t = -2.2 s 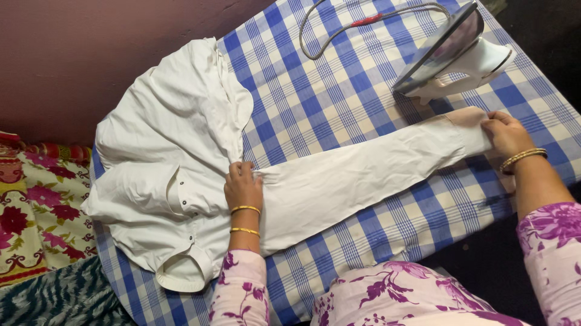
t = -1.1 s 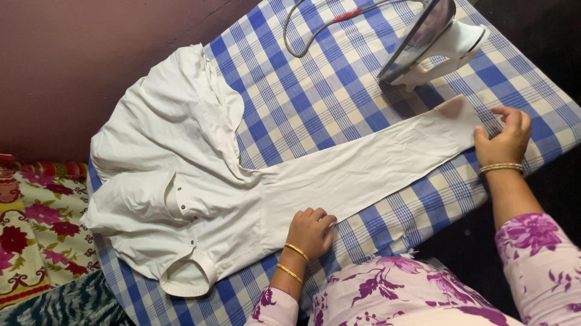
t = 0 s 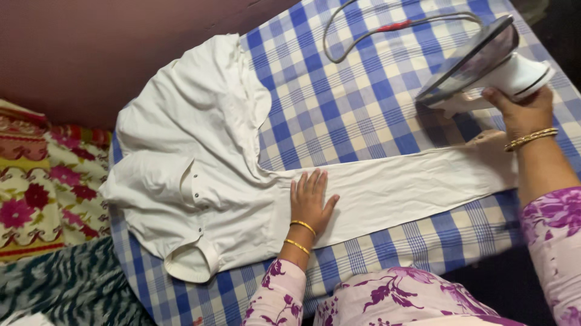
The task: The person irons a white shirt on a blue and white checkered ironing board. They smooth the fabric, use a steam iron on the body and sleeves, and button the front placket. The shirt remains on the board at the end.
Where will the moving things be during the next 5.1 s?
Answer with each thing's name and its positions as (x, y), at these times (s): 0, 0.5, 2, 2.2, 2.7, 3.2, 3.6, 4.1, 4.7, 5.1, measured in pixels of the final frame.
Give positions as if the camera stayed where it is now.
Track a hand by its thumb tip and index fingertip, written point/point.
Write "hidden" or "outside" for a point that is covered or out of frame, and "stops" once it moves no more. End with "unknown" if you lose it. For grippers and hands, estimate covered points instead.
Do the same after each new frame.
white long-sleeved shirt: (231, 172) (221, 166) (238, 181) (238, 179) (230, 170) stops
white corded steam iron: (486, 71) (369, 191) (292, 186) (285, 211) (297, 248) (340, 179) (367, 199) (434, 162) (451, 164) (463, 182)
left hand: (335, 198)/(322, 173) (281, 171)/(279, 162) (274, 253)/(279, 262) (257, 255)/(264, 258) (242, 226)/(246, 219) (309, 228)/(285, 205) (320, 220)/(305, 195) (343, 217)/(322, 189) (337, 216)/(325, 191) (337, 216)/(322, 190)
right hand: (480, 95)/(498, 79) (364, 204)/(373, 186) (311, 203)/(302, 185) (307, 227)/(294, 211) (307, 265)/(307, 244) (337, 175)/(359, 156) (373, 216)/(377, 193) (420, 177)/(439, 155) (438, 192)/(442, 168) (452, 220)/(456, 194)

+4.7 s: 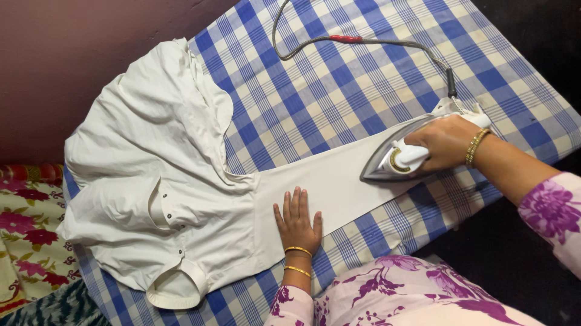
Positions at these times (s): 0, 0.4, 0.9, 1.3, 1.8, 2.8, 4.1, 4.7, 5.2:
white long-sleeved shirt: (200, 186) (200, 186) (200, 186) (200, 186) (200, 186) (212, 196) (240, 200) (222, 197) (219, 201)
white corded steam iron: (420, 148) (436, 169) (417, 129) (379, 71) (459, 44) (448, 70) stops
left hand: (320, 213)/(304, 190) (320, 213)/(300, 189) (318, 213)/(299, 190) (319, 215)/(300, 192) (319, 216)/(303, 192) (259, 275)/(258, 263) (226, 184)/(232, 177) (293, 183)/(275, 161) (317, 190)/(302, 166)
right hand: (412, 173)/(411, 149) (428, 198)/(428, 172) (404, 156)/(414, 132) (360, 77)/(371, 54) (469, 53)/(489, 33) (325, 257)/(319, 224) (441, 146)/(448, 140) (459, 164)/(478, 142) (470, 143)/(476, 136)

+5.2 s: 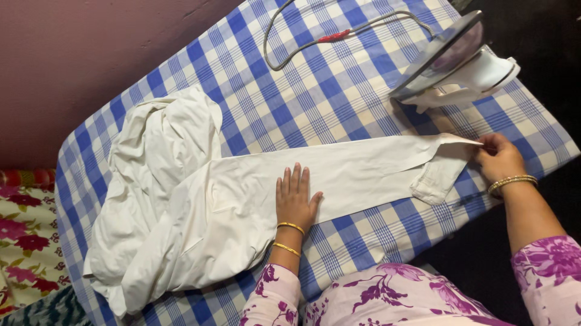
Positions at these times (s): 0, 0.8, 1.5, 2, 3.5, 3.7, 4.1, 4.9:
white long-sleeved shirt: (218, 199) (222, 189) (221, 188) (202, 191) (202, 197) (206, 198) (205, 199) (213, 190)
white corded steam iron: (454, 68) (454, 68) (454, 68) (454, 68) (245, 153) (249, 160) (272, 221) (294, 156)
left hand: (318, 192)/(303, 167) (311, 186)/(291, 162) (354, 190)/(341, 161) (252, 175)/(231, 157) (271, 244)/(268, 240) (273, 243)/(269, 238) (255, 243)/(248, 228) (296, 216)/(271, 193)
right hand: (475, 149)/(481, 142) (498, 150)/(504, 145) (387, 182)/(391, 161) (438, 152)/(458, 125) (242, 156)/(255, 131) (239, 156)/(259, 133) (265, 216)/(281, 199) (285, 160)/(300, 139)

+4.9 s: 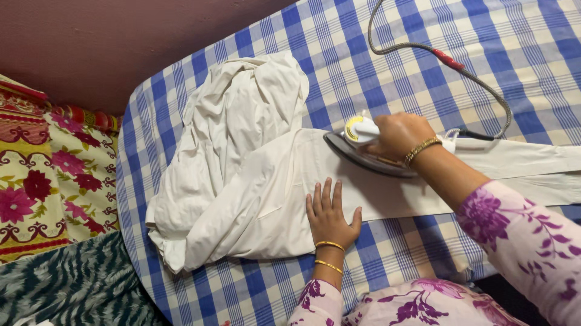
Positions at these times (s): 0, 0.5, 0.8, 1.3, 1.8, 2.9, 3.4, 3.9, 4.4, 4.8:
white corded steam iron: (381, 148) (443, 180) (499, 213) (503, 150) (531, 190) outside outside (578, 45) outside outside
left hand: (358, 210)/(336, 182) (356, 208)/(339, 180) (369, 197)/(357, 169) (373, 198)/(363, 169) (369, 196)/(362, 170) (369, 198)/(363, 170) (369, 202)/(362, 175) (374, 203)/(359, 181) (383, 225)/(366, 193) (318, 235)/(303, 217)
right hand: (362, 151)/(380, 131) (427, 189)/(425, 167) (476, 233)/(477, 210) (451, 148)/(479, 134) (465, 194)/(484, 172) (505, 188)/(529, 178) (479, 146)/(506, 132) (507, 62)/(539, 42) outside outside

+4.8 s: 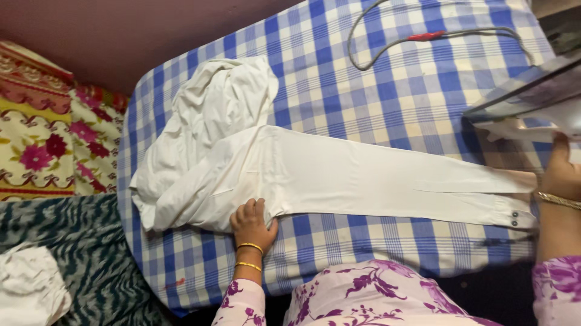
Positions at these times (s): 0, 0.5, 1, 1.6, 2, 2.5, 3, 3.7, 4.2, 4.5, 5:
white long-sleeved shirt: (245, 163) (280, 171) (271, 172) (302, 156) (318, 125) (192, 130) (199, 144) (194, 142) (198, 133) stops
white corded steam iron: (536, 104) (386, 127) (386, 127) (386, 127) (386, 127) (386, 127) (386, 127) (386, 127) (386, 127) (386, 127) (441, 48)
left hand: (276, 220)/(265, 202) (366, 233)/(364, 222) (256, 218)/(239, 212) (387, 193)/(393, 202) (257, 28)/(270, 30) (162, 207)/(172, 189) (235, 208)/(233, 206) (264, 199)/(255, 187) (357, 158)/(354, 150) (337, 147)/(334, 139) (338, 147)/(331, 140)
right hand: (556, 145)/(557, 158) (350, 185)/(349, 175) (323, 210)/(320, 205) (327, 227)/(323, 218) (352, 208)/(344, 192) (399, 161)/(399, 137) (431, 175)/(456, 152) (397, 192)/(393, 164) (360, 211)/(361, 207) (389, 216)/(386, 217) (482, 124)/(509, 115)

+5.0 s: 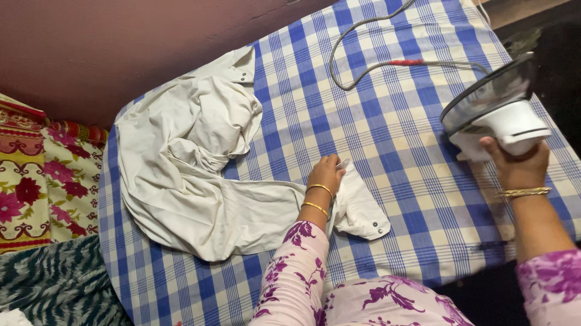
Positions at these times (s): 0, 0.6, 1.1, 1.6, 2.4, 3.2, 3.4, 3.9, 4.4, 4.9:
white corded steam iron: (495, 113) (368, 206) (332, 196) (384, 222) (339, 189) (381, 113) (405, 104) (474, 146) (467, 146) (467, 146)
left hand: (344, 171)/(337, 163) (339, 170)/(337, 165) (315, 203)/(299, 184) (318, 216)/(305, 197) (317, 218)/(305, 196) (318, 218)/(306, 195) (317, 217)/(306, 195) (315, 217)/(304, 196) (304, 220)/(293, 199) (261, 219)/(254, 204)
right hand: (486, 141)/(509, 130) (379, 207)/(395, 190) (337, 179)/(356, 164) (391, 216)/(402, 198) (331, 176)/(355, 167) (367, 108)/(393, 101) (410, 106)/(425, 96) (481, 178)/(514, 160) (521, 176)/(499, 172) (353, 197)/(364, 187)

